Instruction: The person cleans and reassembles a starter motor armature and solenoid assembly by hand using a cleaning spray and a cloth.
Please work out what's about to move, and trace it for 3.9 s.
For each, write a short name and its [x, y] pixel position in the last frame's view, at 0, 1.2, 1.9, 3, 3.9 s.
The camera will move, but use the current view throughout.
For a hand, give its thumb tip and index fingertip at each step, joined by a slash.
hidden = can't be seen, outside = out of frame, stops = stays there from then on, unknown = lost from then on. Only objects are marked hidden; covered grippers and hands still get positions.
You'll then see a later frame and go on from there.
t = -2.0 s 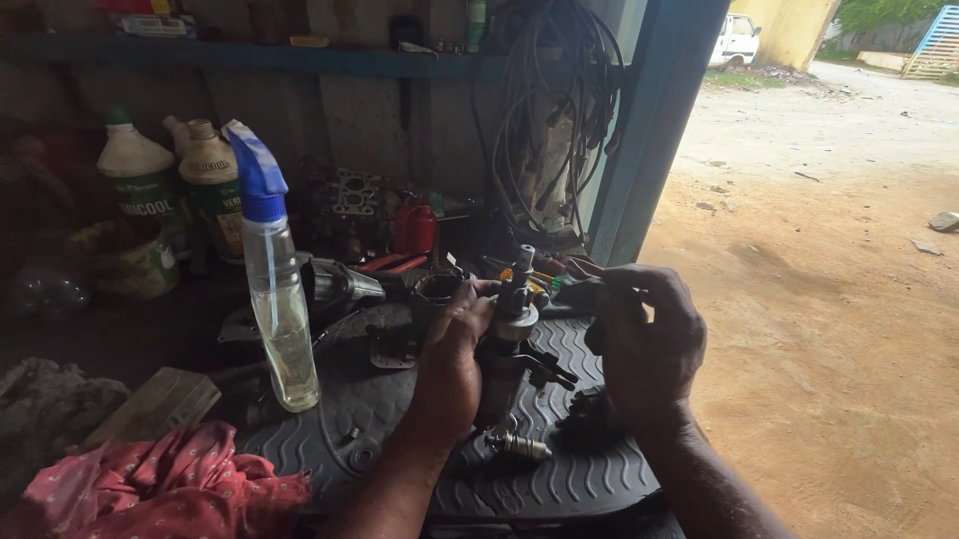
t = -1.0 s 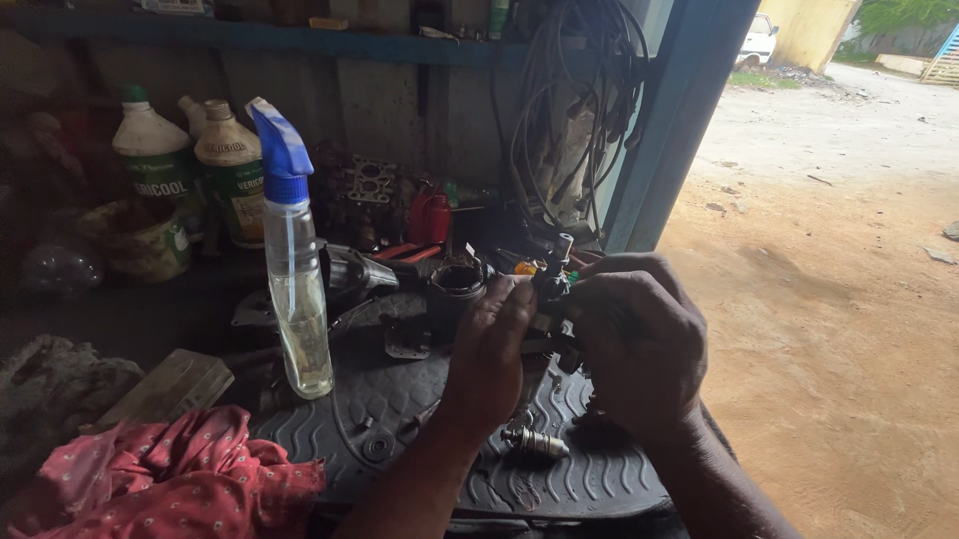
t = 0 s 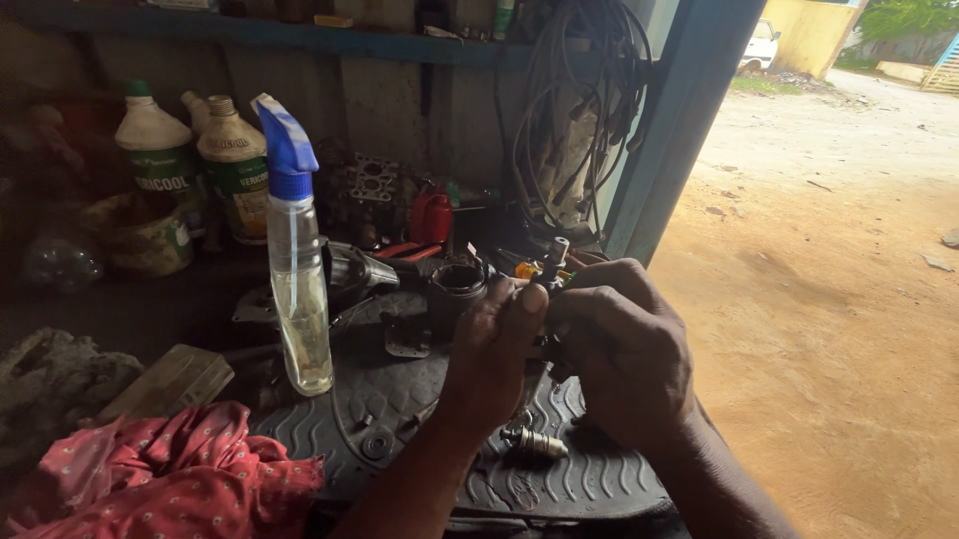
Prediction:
starter motor armature with pinion gear: [539, 332] [538, 342] [520, 353] [541, 370] [534, 359]
dark cleaning cloth: [563, 332] [557, 331] [559, 333] [590, 329] [603, 335]
forked shift lever: [554, 356] [565, 383] hidden hidden hidden
left hand: [536, 287]/[553, 314] [513, 278]/[518, 274] [506, 278]/[543, 271] [546, 331]/[575, 320] [540, 341]/[553, 307]
right hand: [570, 316]/[559, 303] [555, 329]/[552, 316] [553, 330]/[547, 323] [585, 330]/[574, 332] [630, 293]/[630, 287]

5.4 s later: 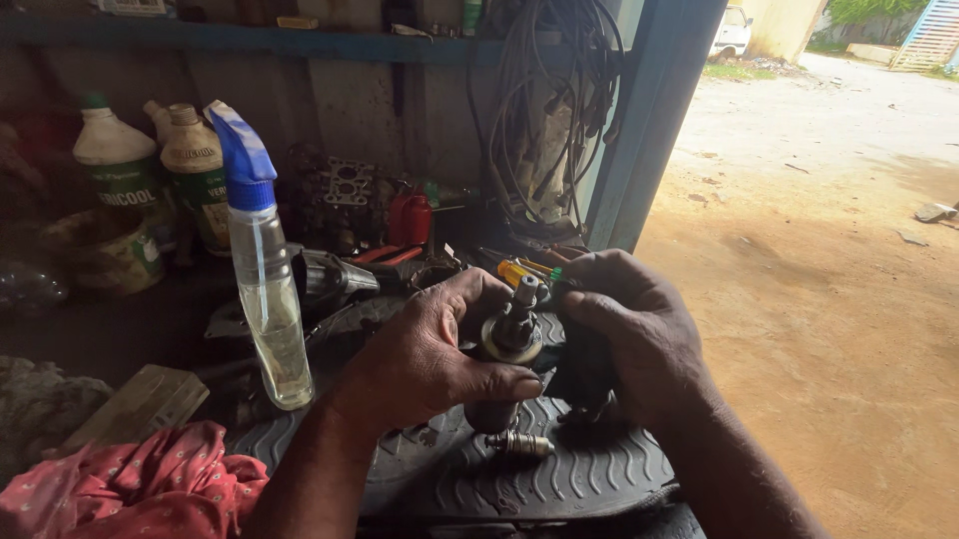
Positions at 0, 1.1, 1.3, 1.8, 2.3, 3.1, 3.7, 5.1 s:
starter motor armature with pinion gear: [503, 367] [504, 354] [499, 350] [506, 346] [509, 353] [537, 355] [555, 327] [484, 335]
dark cleaning cloth: [581, 356] [571, 335] [568, 355] [564, 374] [556, 392] [587, 373] hidden [487, 389]
left hand: [536, 391]/[522, 323] [523, 376]/[529, 338] [525, 362]/[533, 326] [532, 356]/[538, 318] [543, 358]/[541, 313] [591, 368]/[549, 335] [570, 338]/[549, 300] [508, 307]/[491, 290]
right hand: [575, 298]/[561, 268] [537, 294]/[515, 285] [534, 306]/[517, 287] [538, 308]/[533, 267] [559, 327]/[536, 293] [586, 353]/[600, 299] [554, 372]/[548, 333] [491, 341]/[475, 312]

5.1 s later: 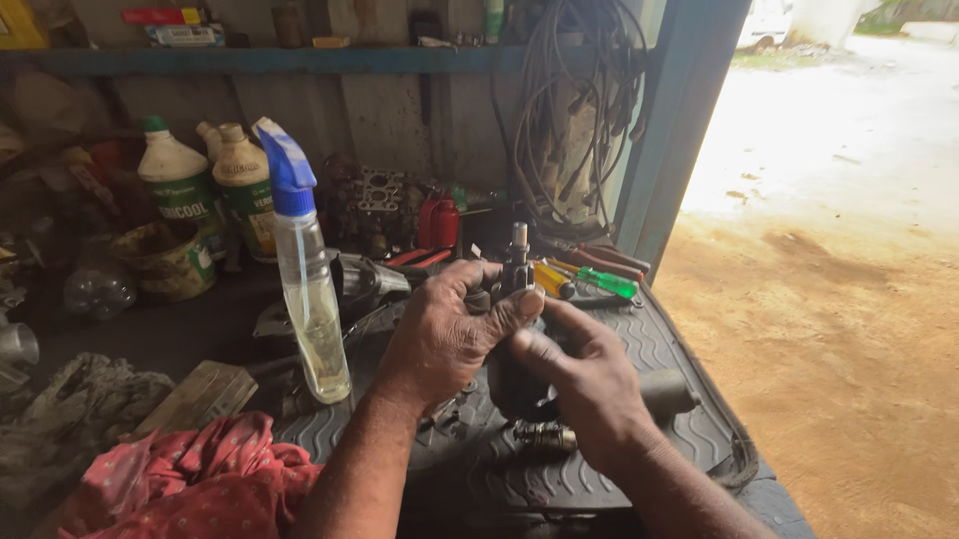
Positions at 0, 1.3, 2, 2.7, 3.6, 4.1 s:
starter motor armature with pinion gear: [517, 326] [514, 369] [529, 353] [539, 354] [523, 342] [520, 363]
dark cleaning cloth: [521, 377] [546, 319] [552, 298] [577, 313] [582, 299] [531, 288]
left hand: [538, 298]/[522, 284] [532, 333]/[551, 296] [545, 317]/[560, 300] [558, 330]/[577, 299] [546, 297]/[552, 276] [547, 291]/[554, 286]
right hand: [524, 332]/[508, 306] [549, 299]/[507, 269] [539, 268]/[525, 266] [593, 284]/[546, 261] [610, 255]/[580, 242] [523, 262]/[519, 252]

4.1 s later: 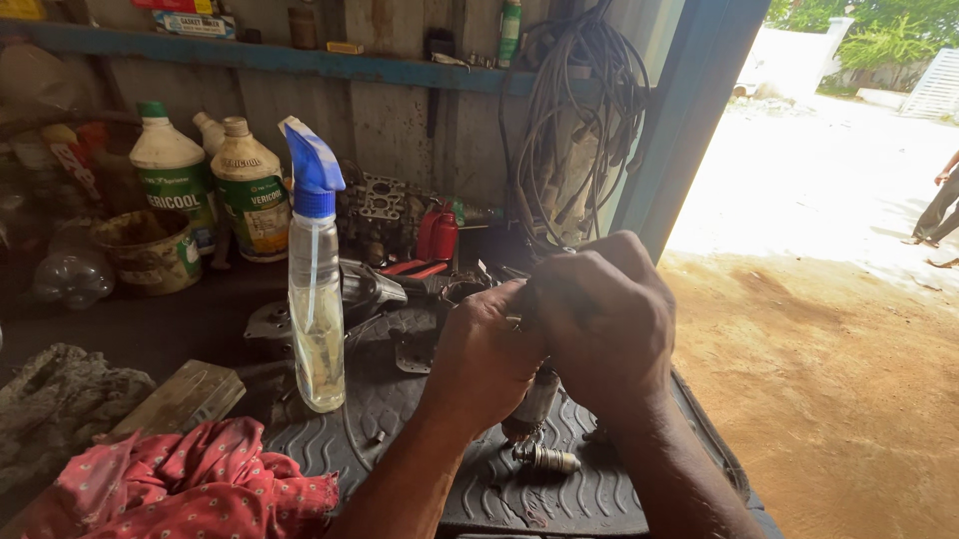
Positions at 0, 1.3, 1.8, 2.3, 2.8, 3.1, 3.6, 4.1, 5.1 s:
starter motor armature with pinion gear: [533, 382] [539, 360] [535, 360] [549, 373] [539, 370] [541, 370] [535, 359] [519, 356] [518, 358]
dark cleaning cloth: [551, 307] [606, 350] [588, 345] [595, 360] [595, 357] [593, 352] [588, 357] [608, 332] [699, 330]
left hand: [565, 310]/[569, 306] [564, 309]/[571, 299] [558, 303]/[552, 290] [573, 327]/[579, 302] [557, 320]/[570, 301] [573, 332]/[577, 301] [563, 329]/[549, 299] [513, 312]/[543, 288] [533, 304]/[533, 313]
right hand: [545, 280]/[542, 269] [591, 291]/[580, 284] [586, 289]/[579, 273] [597, 289]/[585, 281] [588, 296]/[570, 271] [585, 301]/[570, 281] [603, 284]/[592, 275] [634, 271]/[621, 251] [730, 276]/[713, 258]

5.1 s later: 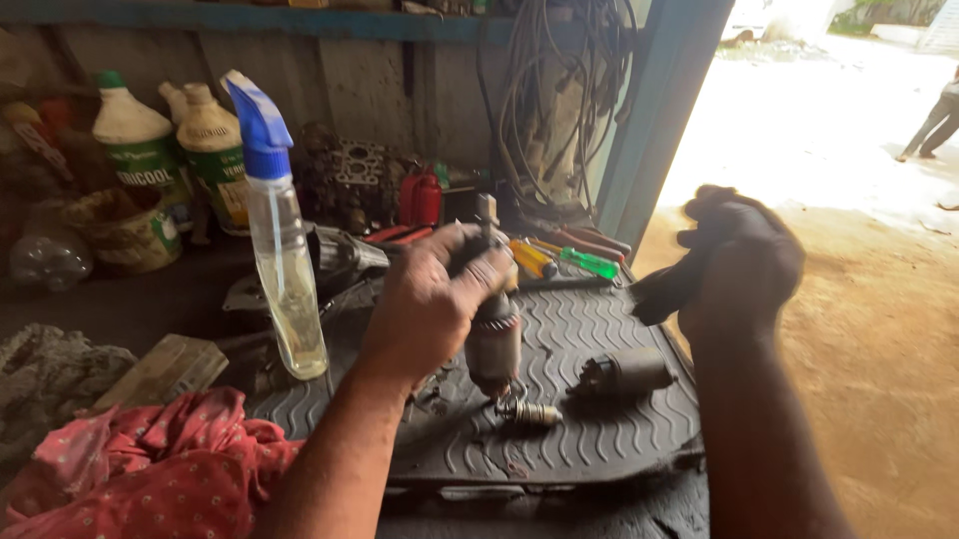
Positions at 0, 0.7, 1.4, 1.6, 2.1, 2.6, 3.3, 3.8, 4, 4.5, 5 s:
starter motor armature with pinion gear: [493, 311] [474, 311] [504, 297] [556, 271] [513, 289] [499, 289] [484, 264] [454, 257] [435, 260] [440, 252] [437, 249]
dark cleaning cloth: [682, 273] [632, 317] [618, 318] stops
forked shift lever: hidden hidden hidden hidden [464, 227] [456, 232] hidden hidden hidden hidden [391, 242]
left hand: [505, 254]/[508, 264] [458, 234]/[477, 233] [458, 209]/[441, 194] [469, 222]/[478, 234] [465, 227]/[474, 229] [449, 226]/[450, 221] [460, 242]/[480, 243] [429, 240]/[440, 244] [409, 240]/[419, 242] [423, 235]/[425, 239] [415, 230]/[421, 226]
right hand: [715, 215]/[697, 197] [620, 264]/[614, 258] [504, 272]/[482, 287] [577, 245]/[528, 262] [538, 274]/[481, 293] [499, 287]/[476, 300] [529, 238]/[479, 267] [550, 242]/[505, 256] [515, 278]/[506, 259] [495, 289]/[505, 273] [491, 300]/[507, 283]

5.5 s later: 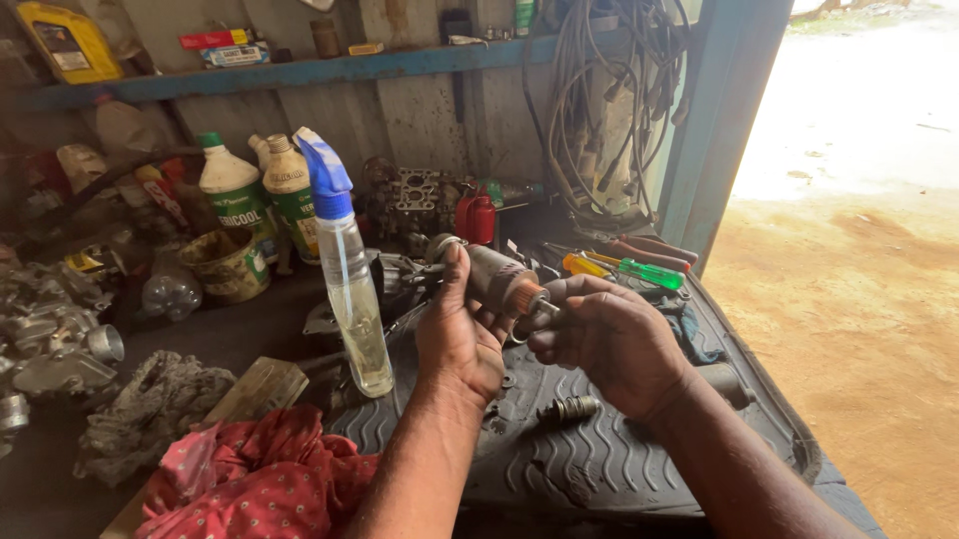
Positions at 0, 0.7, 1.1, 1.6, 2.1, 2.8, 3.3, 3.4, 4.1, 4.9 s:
starter motor armature with pinion gear: [482, 274] [487, 264] [484, 260] [507, 259] [520, 294] [641, 292] [691, 435] [691, 440] [675, 419] [675, 419]
dark cleaning cloth: [685, 329] [685, 329] [685, 329] [685, 329] [685, 329] [685, 329] [685, 329] [685, 329] [659, 321] [664, 295]
forked shift lever: [451, 259] [450, 251] [447, 248] [478, 254] [478, 250] [663, 291] [668, 467] [666, 461] [652, 424] [652, 424]
solenoid plunger with spring: [572, 407] [572, 407] [572, 407] [572, 407] [572, 407] [572, 407] [583, 405] [584, 407] [540, 310] [580, 304]
left hand: [451, 252]/[476, 256] [469, 246]/[471, 246] [481, 240]/[463, 234] [513, 253]/[498, 244] [503, 259]/[509, 244] [558, 312]/[578, 269] [593, 425]/[590, 377] [587, 424]/[588, 386] [552, 303]/[551, 298] [562, 316]/[568, 297]
right hand: [583, 295]/[554, 290] [552, 321]/[547, 323] [539, 331]/[559, 316] [513, 326]/[550, 276] [582, 290]/[538, 314] [635, 370]/[648, 297] [711, 471]/[705, 408] [711, 458]/[702, 410] [665, 318]/[659, 315] [680, 290]/[674, 270]

